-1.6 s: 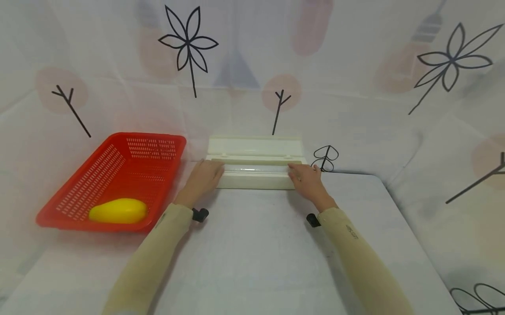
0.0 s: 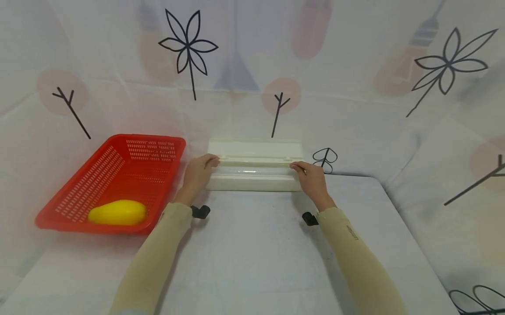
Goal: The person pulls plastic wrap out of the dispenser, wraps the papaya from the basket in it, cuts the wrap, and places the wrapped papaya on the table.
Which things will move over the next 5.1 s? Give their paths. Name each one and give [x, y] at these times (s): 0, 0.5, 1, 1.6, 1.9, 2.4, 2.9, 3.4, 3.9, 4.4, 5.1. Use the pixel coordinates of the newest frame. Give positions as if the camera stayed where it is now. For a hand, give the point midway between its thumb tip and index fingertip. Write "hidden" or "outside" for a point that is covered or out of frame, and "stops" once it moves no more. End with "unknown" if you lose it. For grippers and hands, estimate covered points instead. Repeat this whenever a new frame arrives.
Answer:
clear plastic wrap sheet: [255, 167] [255, 166] [255, 165] [257, 164] [258, 165] [258, 164] [259, 163] [259, 162] [259, 163] [260, 170] [259, 195]
left hand: [225, 160] [223, 156] [222, 153] [220, 151] [219, 151] [215, 149] [213, 146] [209, 146] [205, 147] [201, 160] [200, 202]
right hand: [299, 166] [302, 162] [304, 162] [310, 162] [313, 160] [316, 160] [321, 156] [324, 155] [330, 154] [339, 165] [337, 210]

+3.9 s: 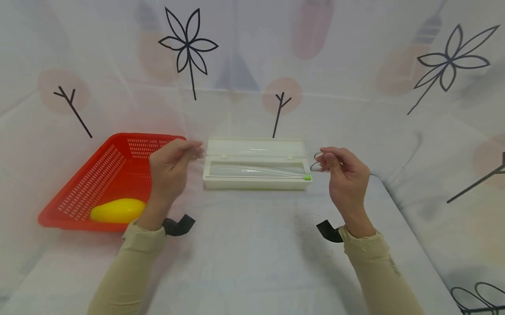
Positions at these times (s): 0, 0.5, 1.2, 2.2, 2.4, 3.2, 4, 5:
clear plastic wrap sheet: [259, 161] [259, 168] [258, 193] [254, 230] stops
left hand: [205, 145] [200, 158] [199, 200] [208, 280] [209, 285] [211, 284] [203, 262] [141, 189]
right hand: [330, 152] [339, 163] [336, 208] [305, 290] [306, 293] [298, 282] [303, 270] [303, 271]

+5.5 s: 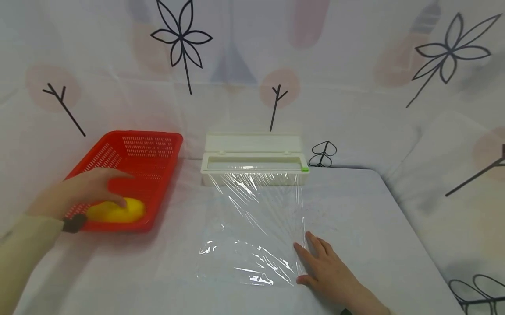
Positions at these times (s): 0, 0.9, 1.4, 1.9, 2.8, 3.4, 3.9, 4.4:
yellow papaya: [117, 211] [118, 209] [120, 194] [133, 176] [231, 195] [261, 214] [260, 219] [258, 220]
left hand: [136, 193] [134, 208] [131, 192] [142, 175] [242, 197] [273, 217] [273, 221] [263, 223]

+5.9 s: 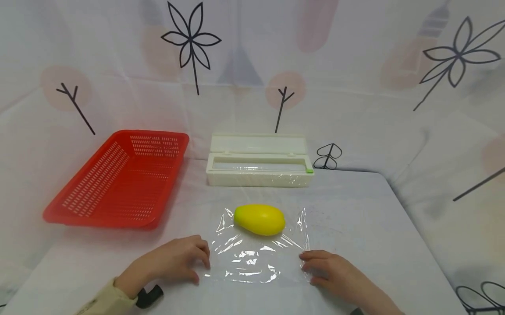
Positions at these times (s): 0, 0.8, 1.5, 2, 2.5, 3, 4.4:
clear plastic wrap sheet: [257, 235] [257, 222] [259, 212] [259, 207] stops
left hand: [210, 278] [211, 259] [220, 218] [222, 207] [223, 208] [221, 198] [262, 216]
right hand: [314, 278] [314, 255] [315, 216] [313, 213] [310, 217] [309, 217] [281, 219]

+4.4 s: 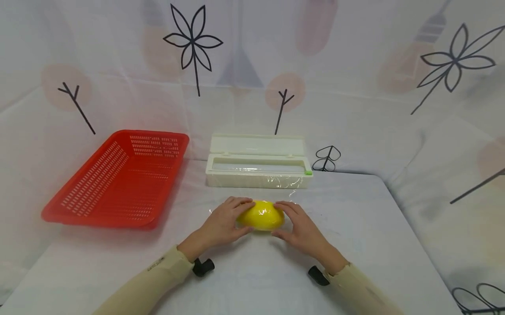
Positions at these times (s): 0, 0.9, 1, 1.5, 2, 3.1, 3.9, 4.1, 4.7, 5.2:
yellow papaya: [260, 215] [260, 207] [260, 205] [259, 197] [260, 196] [261, 197] [264, 199] [257, 195] stops
clear plastic wrap sheet: [260, 208] [260, 201] [260, 200] [259, 195] [259, 194] [261, 194] [266, 196] [258, 190] stops
left hand: [261, 217] [253, 207] [251, 205] [253, 199] [249, 189] [268, 193] [272, 191] [280, 188] [312, 168] [320, 170]
right hand: [281, 220] [281, 209] [281, 208] [281, 197] [282, 193] [286, 193] [314, 183] [323, 179] [315, 174] [316, 174]

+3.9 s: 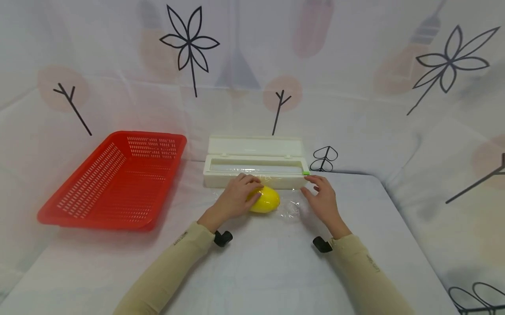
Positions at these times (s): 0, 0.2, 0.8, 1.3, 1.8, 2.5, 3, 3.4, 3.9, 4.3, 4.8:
green sliding cutter: [305, 173] [305, 173] [305, 173] [306, 173] [305, 173] [305, 173] [301, 173] [299, 173] [291, 172] [289, 172] [247, 170]
left hand: [269, 191] [277, 189] [309, 169] [317, 171] [313, 174] [311, 173] [307, 173] [302, 172] [297, 173] [292, 172] [253, 171]
right hand: [311, 183] [321, 179] [312, 175] stops

